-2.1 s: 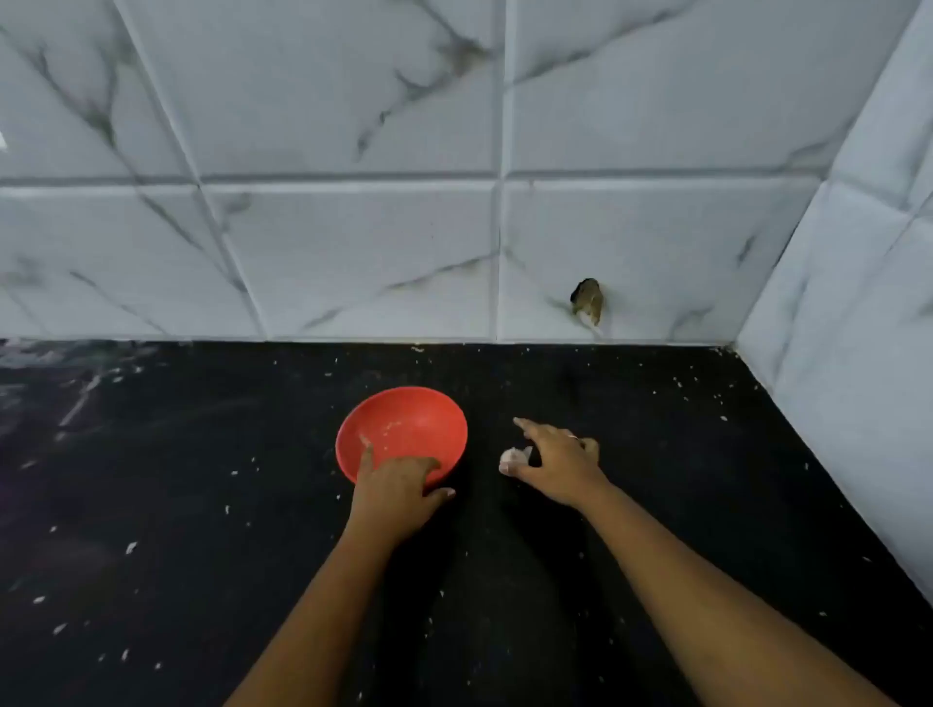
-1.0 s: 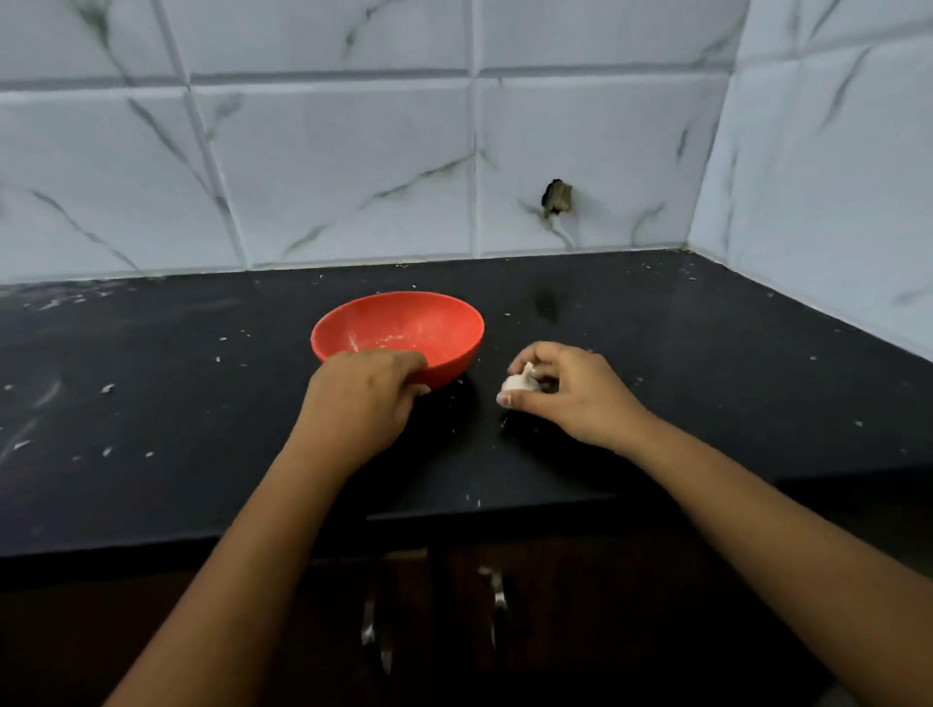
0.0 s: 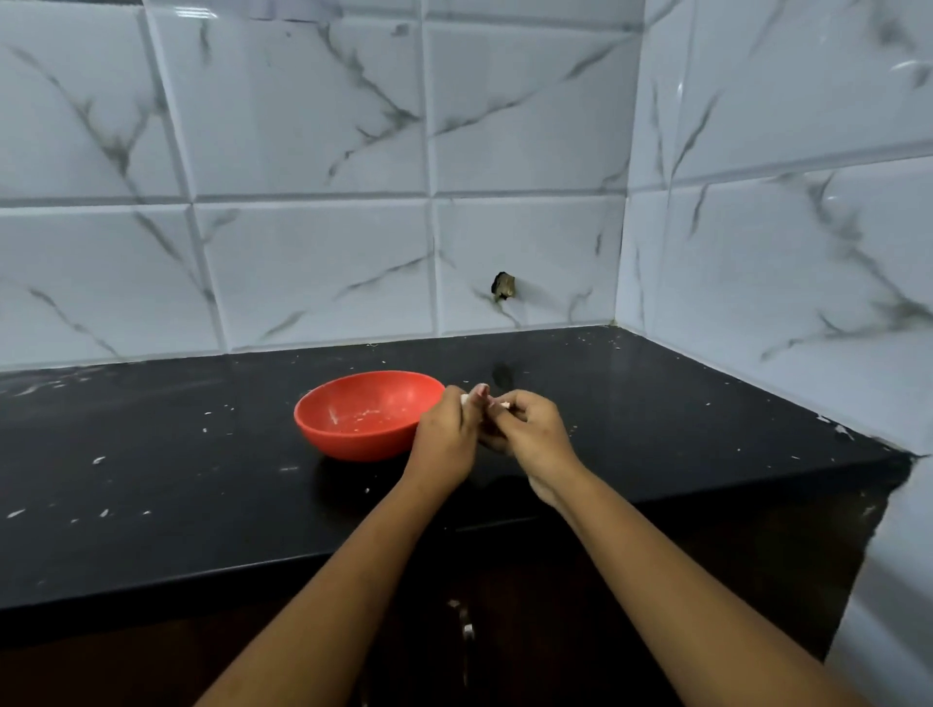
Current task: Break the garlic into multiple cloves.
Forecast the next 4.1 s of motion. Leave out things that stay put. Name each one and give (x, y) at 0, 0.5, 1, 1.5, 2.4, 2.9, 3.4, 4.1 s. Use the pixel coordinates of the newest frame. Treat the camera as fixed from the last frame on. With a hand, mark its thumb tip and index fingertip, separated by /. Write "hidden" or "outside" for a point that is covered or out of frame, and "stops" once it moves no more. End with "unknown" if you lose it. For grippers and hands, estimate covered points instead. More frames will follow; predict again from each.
white garlic bulb: (478, 402) (472, 390) (492, 424) (491, 394) (494, 401) (495, 408) (496, 401) (497, 399)
left hand: (482, 387)/(475, 412) (482, 371)/(470, 389) (496, 391)/(500, 437) (498, 386)/(500, 394) (505, 412)/(503, 393) (519, 424)/(505, 407) (512, 412)/(506, 390) (487, 377)/(509, 401)
right hand: (484, 397)/(483, 411) (480, 382)/(490, 406) (508, 411)/(512, 425) (503, 392)/(504, 415) (533, 412)/(523, 404) (513, 405)/(505, 411) (515, 397)/(505, 402) (512, 394)/(504, 385)

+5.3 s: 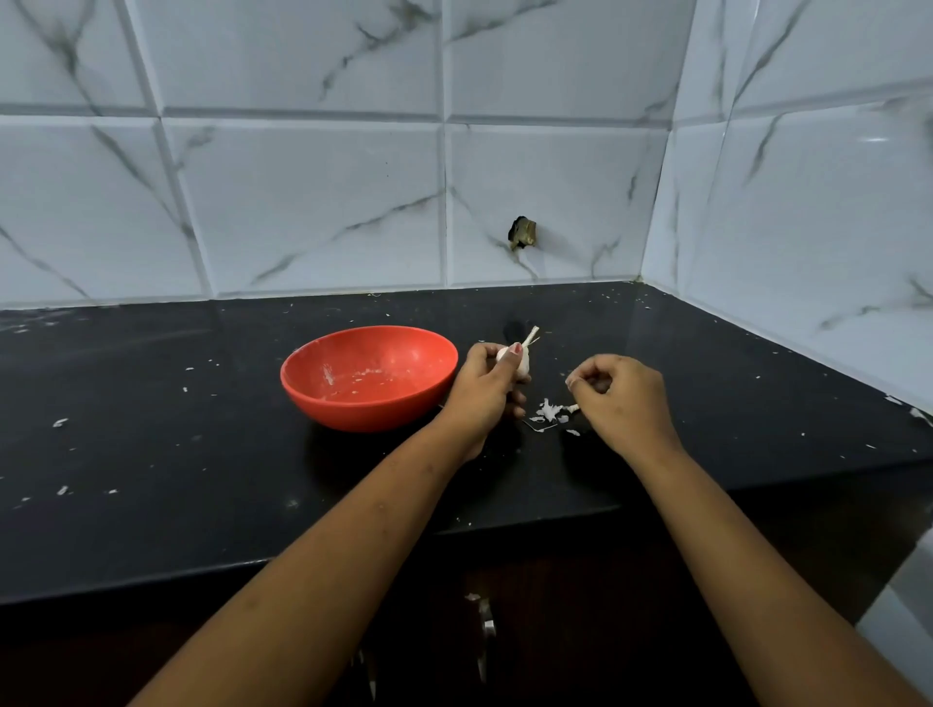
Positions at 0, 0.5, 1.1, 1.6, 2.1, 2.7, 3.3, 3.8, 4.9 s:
white garlic bulb: (515, 361) (507, 360) (523, 358) (543, 353) (539, 369) (517, 361) (535, 368) (532, 375) (543, 380)
left hand: (519, 344)/(515, 356) (505, 353)/(514, 345) (520, 383)/(521, 346) (542, 364)/(539, 322) (541, 346)/(559, 336) (515, 337)/(539, 334) (520, 335)/(539, 318) (532, 328)/(565, 316) (538, 346)/(560, 327)
right hand: (574, 376)/(565, 382) (553, 389)/(540, 394) (513, 372)/(513, 344) (526, 362)/(527, 349) (526, 361)/(542, 361) (519, 362)/(511, 352) (551, 352)/(525, 351) (529, 350)/(518, 371) (557, 346)/(548, 365)

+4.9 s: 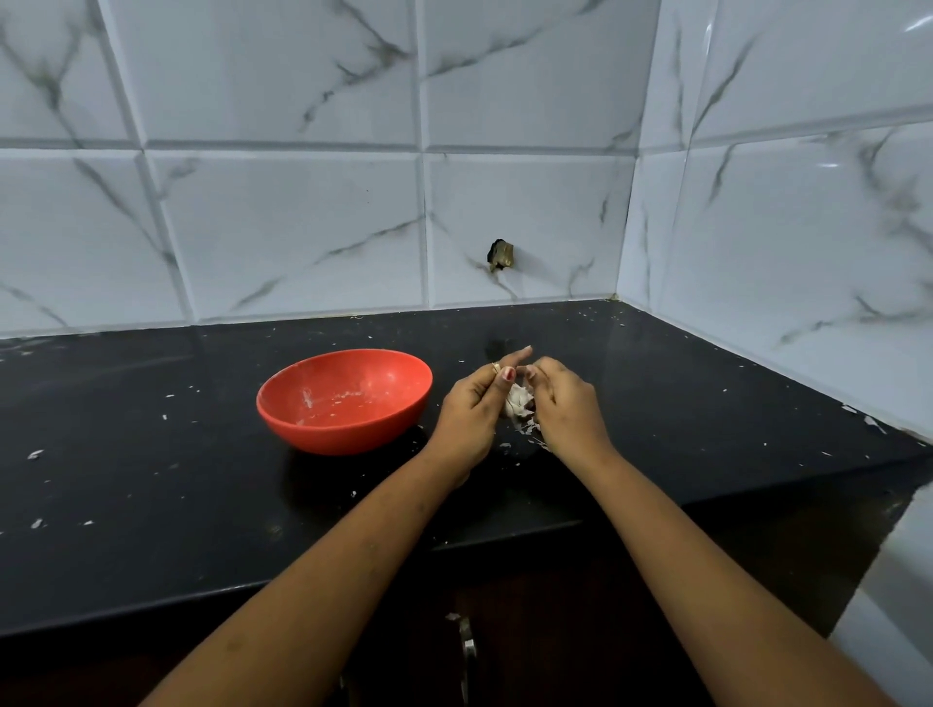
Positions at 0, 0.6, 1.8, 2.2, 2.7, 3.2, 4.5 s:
white garlic bulb: (518, 399) (455, 397) (464, 403) (458, 409) (459, 403) (459, 406) (463, 399)
left hand: (511, 366)/(532, 348) (451, 369)/(464, 336) (448, 383)/(473, 380) (437, 387)/(463, 391) (441, 383)/(465, 390) (439, 384)/(461, 390) (447, 380)/(469, 385)
right hand: (530, 366)/(522, 384) (460, 372)/(443, 383) (491, 396)/(478, 395) (497, 396)/(479, 401) (526, 401)/(499, 401) (502, 414)/(473, 418) (472, 393)/(468, 367)

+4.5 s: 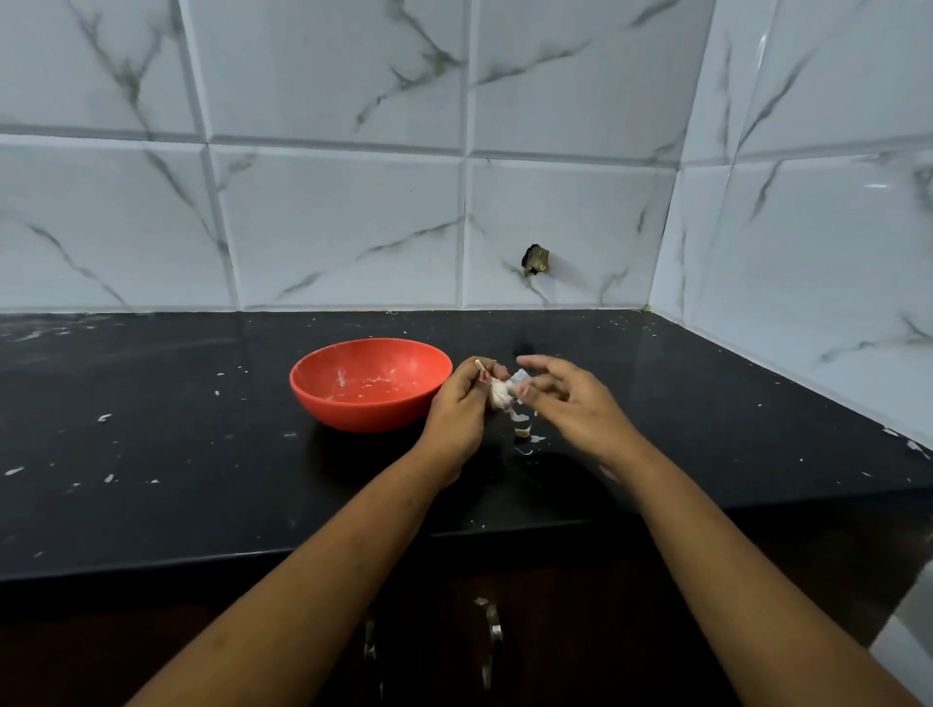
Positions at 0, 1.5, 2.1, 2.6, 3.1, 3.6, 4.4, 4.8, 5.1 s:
left hand: (486, 375)/(508, 381) (494, 367)/(487, 393) (496, 363)/(512, 419) (481, 364)/(501, 412) (465, 368)/(482, 404) (464, 360)/(490, 402) (487, 368)/(513, 389) (482, 363)/(508, 375) (484, 368)/(500, 380)
right hand: (511, 388)/(508, 363) (495, 400)/(495, 383) (502, 383)/(503, 385) (492, 362)/(497, 388) (478, 362)/(504, 404) (501, 395)/(526, 427) (508, 374)/(490, 379) (521, 374)/(508, 391) (514, 390)/(500, 402)

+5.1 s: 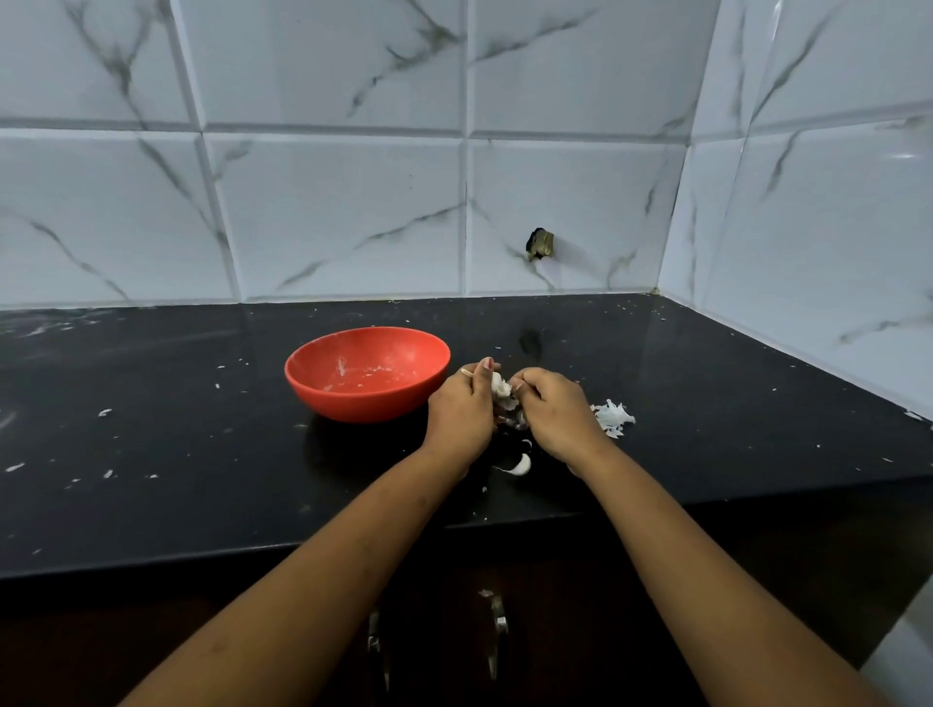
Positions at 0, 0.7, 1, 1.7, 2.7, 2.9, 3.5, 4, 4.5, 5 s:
white garlic bulb: (500, 386) (492, 383) (485, 381) (502, 354) (494, 363) (497, 364) (495, 370) (500, 376) stops
left hand: (486, 356)/(503, 368) (479, 354)/(492, 374) (467, 351)/(490, 378) (494, 348)/(519, 371) (491, 358)/(509, 365) (495, 361)/(515, 362) (503, 363)/(497, 390) (511, 369)/(501, 409) (510, 372)/(501, 419) (494, 359)/(508, 396)
right hand: (518, 378)/(503, 390) (475, 479)/(488, 400) (479, 423)/(496, 361) (499, 356)/(498, 357) (523, 390)/(495, 375) (510, 369)/(496, 374) (511, 378)/(485, 357) (507, 388)/(495, 382) (510, 388)/(504, 387) (524, 375)/(497, 370)

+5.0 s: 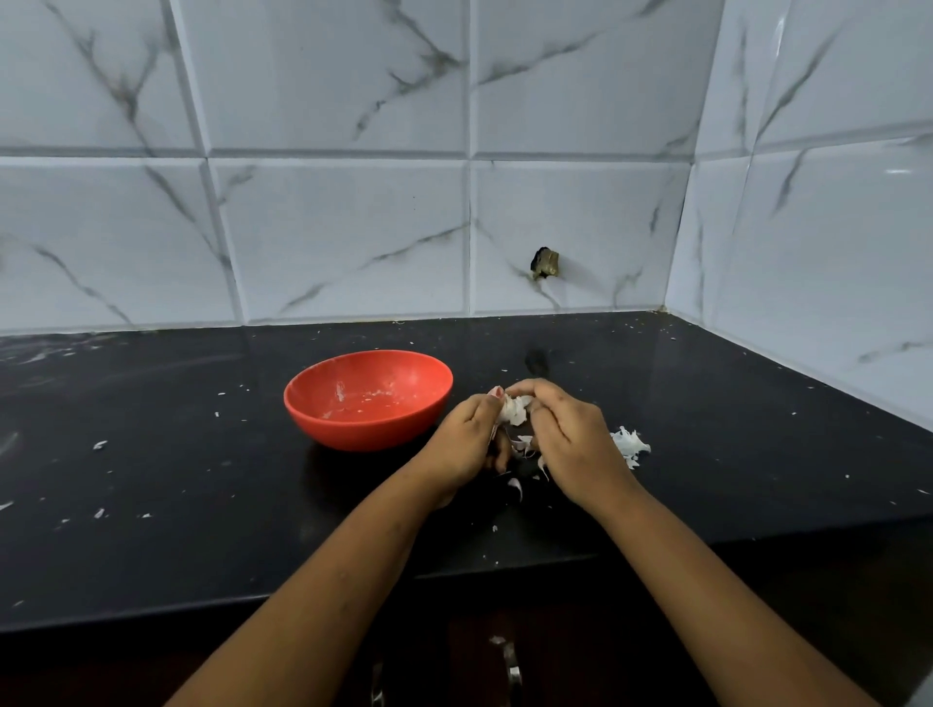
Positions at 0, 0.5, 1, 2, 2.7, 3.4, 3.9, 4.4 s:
white garlic bulb: (512, 410) (506, 403) (510, 404) (502, 409) (495, 411) (488, 418) (486, 411) (474, 414)
left hand: (502, 387)/(517, 426) (520, 397)/(523, 421) (519, 399)/(527, 407) (497, 408)/(520, 433) (513, 424)/(513, 410) (516, 410)/(514, 415) (512, 401)/(513, 407) (503, 403)/(508, 416)
right hand: (533, 403)/(505, 399) (521, 397)/(501, 397) (518, 403)/(504, 398) (524, 421)/(502, 401) (516, 406)/(512, 402) (519, 410)/(512, 422) (519, 406)/(514, 419) (560, 402)/(550, 412)

